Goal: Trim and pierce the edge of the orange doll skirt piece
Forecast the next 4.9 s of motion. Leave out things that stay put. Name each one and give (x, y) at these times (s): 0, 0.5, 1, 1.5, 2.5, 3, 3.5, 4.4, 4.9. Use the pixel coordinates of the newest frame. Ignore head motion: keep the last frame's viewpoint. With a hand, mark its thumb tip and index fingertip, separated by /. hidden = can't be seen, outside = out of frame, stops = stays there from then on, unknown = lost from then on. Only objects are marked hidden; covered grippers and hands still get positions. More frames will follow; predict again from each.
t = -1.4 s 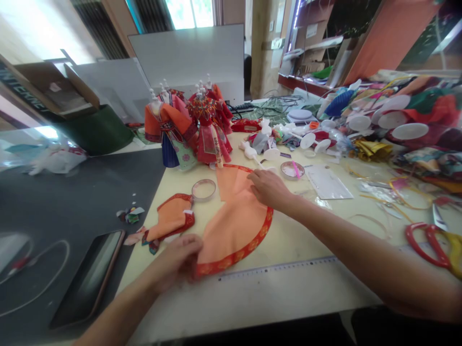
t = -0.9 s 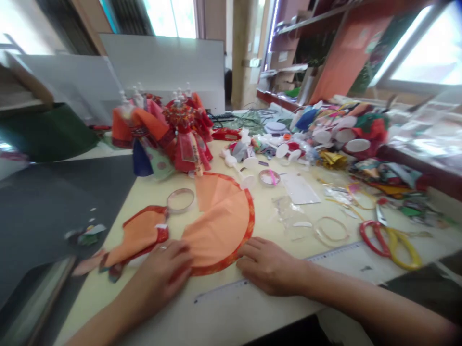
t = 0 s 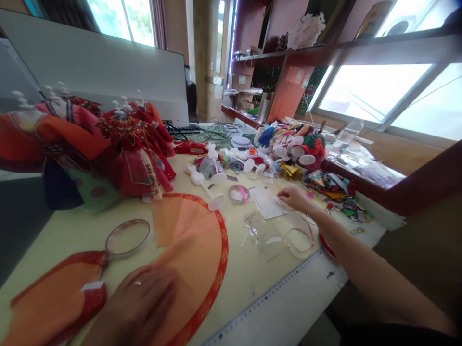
thin pearl strip: hidden hidden hidden hidden hidden hidden hidden (290, 200) (287, 223)

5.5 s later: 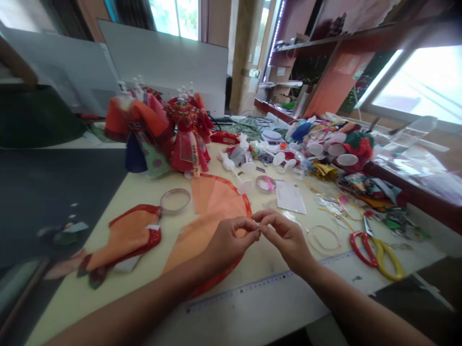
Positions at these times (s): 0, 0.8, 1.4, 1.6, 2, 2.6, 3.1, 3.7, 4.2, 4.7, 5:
thin pearl strip: (259, 227) (227, 251) (226, 253) (227, 253) (226, 251) (225, 254) (226, 254) (226, 256) (219, 249) (212, 242) (211, 244)
left hand: (261, 231)/(261, 235) (227, 255)/(229, 262) (228, 255)/(228, 266) (226, 256)/(227, 267) (227, 256)/(231, 252) (224, 255)/(226, 260) (226, 256)/(226, 262) (223, 259)/(221, 267) (217, 241)/(217, 247) (220, 247)/(216, 243) (215, 247)/(214, 244)
right hand: (261, 227)/(262, 233) (232, 252)/(225, 246) (232, 255)/(229, 256) (232, 253)/(231, 257) (231, 252)/(233, 258) (230, 254)/(231, 260) (232, 253)/(231, 258) (234, 256)/(233, 262) (231, 256)/(234, 263) (230, 247)/(224, 249) (227, 255)/(217, 249)

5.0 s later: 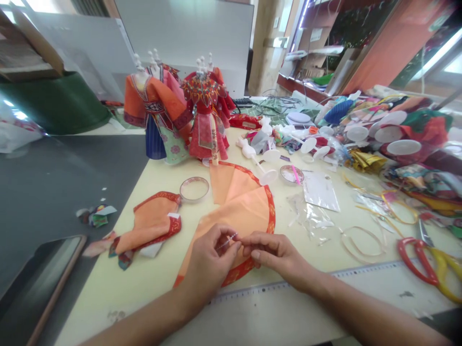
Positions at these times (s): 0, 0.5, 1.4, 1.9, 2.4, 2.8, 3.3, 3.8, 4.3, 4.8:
pink craft pen tool: (297, 175) (297, 175) (298, 170) (275, 257) (250, 250) (246, 258) (244, 259) (240, 269) (231, 292) (227, 292)
thin pearl strip: (232, 239) (227, 237) (224, 229) (215, 230) (208, 238) (208, 238) (210, 239) (208, 241) (198, 254) (199, 261)
white paper scraps: hidden hidden hidden (261, 262) (261, 262) (236, 263) (234, 266) (225, 276) hidden hidden
left hand: (236, 242)/(236, 239) (232, 238)/(234, 235) (236, 232)/(228, 226) (224, 236)/(220, 229) (215, 243)/(212, 237) (215, 243)/(213, 238) (216, 244)/(214, 239) (214, 246)/(212, 240) (203, 261)/(207, 258) (200, 269)/(206, 266)
right hand: (252, 255)/(239, 246) (258, 257)/(242, 230) (305, 168)/(297, 169) (269, 255)/(261, 253) (252, 254)/(245, 253) (249, 260)/(240, 260) (247, 261)/(238, 262) (245, 272)/(234, 270) (240, 294)/(226, 298) (236, 292)/(226, 296)

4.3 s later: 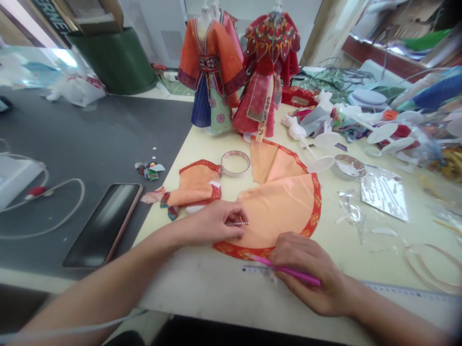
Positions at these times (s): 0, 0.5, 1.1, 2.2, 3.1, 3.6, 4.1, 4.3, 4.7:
pink craft pen tool: (284, 270) (278, 268) (278, 266) (279, 266) (281, 268) (283, 271) (288, 273) (301, 274) (327, 276)
thin pearl strip: (240, 224) (239, 231) (240, 232) (245, 235) stops
left hand: (245, 232)/(249, 230) (241, 238)/(246, 237) (241, 241)/(246, 240) (242, 243)/(246, 242) (244, 243)/(247, 242) (245, 241)/(247, 243) (245, 242)/(247, 242) (247, 241)/(247, 242) (250, 238)/(247, 240)
right hand: (282, 272)/(271, 272) (278, 270)/(270, 271) (280, 268)/(271, 270) (280, 268)/(271, 271) (282, 272)/(272, 273) (285, 275)/(270, 276) (290, 277)/(278, 281) (300, 277)/(289, 281) (309, 266)/(292, 264)

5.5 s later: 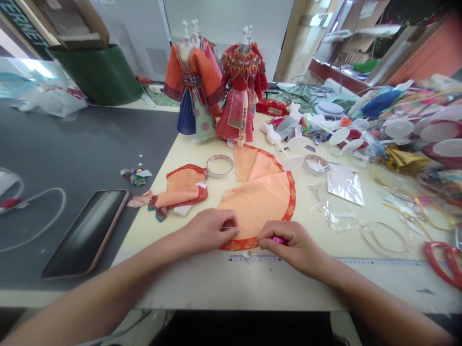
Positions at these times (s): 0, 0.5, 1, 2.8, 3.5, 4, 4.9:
pink craft pen tool: (276, 240) (261, 265) (294, 239) (354, 144) (382, 245) (309, 221) (252, 222)
thin pearl strip: (228, 228) (228, 228) (228, 228) hidden hidden hidden (264, 216)
white paper scraps: (249, 256) (246, 256) (272, 230) hidden hidden hidden hidden
left hand: (235, 231)/(232, 233) (237, 230)/(233, 233) (236, 229)/(232, 233) (240, 225)/(240, 229) (247, 223)/(243, 226) (246, 223)/(245, 223) (271, 226)/(266, 209)
right hand: (262, 242)/(261, 248) (255, 263)/(248, 259) (284, 235)/(283, 241) (344, 144)/(338, 151) (363, 254)/(357, 232) (321, 231)/(312, 213) (265, 235)/(262, 237)

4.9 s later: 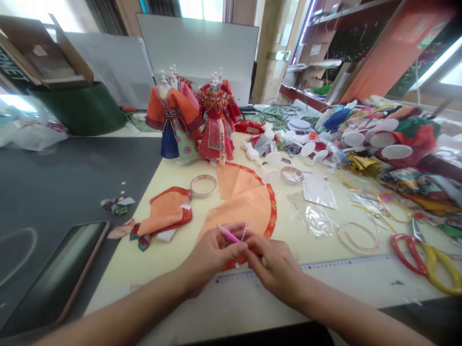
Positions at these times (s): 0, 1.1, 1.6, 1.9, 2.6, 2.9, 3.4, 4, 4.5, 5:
pink craft pen tool: (234, 239) (212, 243) (213, 236) (212, 244) (198, 220) (198, 217) (199, 219) stops
red and yellow scissors: (421, 249) (421, 248) outside (394, 246) (256, 224) (254, 225) (254, 226) stops
thin pearl strip: (245, 232) (226, 236) (228, 233) (224, 226) (216, 213) (215, 214) (217, 216) (218, 217) hidden hidden
left hand: (250, 241)/(247, 224) (233, 229)/(229, 225) (232, 230)/(228, 225) (234, 231)/(230, 233) (218, 215)/(219, 216) (216, 214)/(218, 212) (219, 215)/(218, 216) (220, 218)/(221, 217) (221, 218)/(221, 221) (221, 218)/(220, 222)
right hand: (247, 250)/(246, 253) (417, 250)/(438, 255) outside unknown

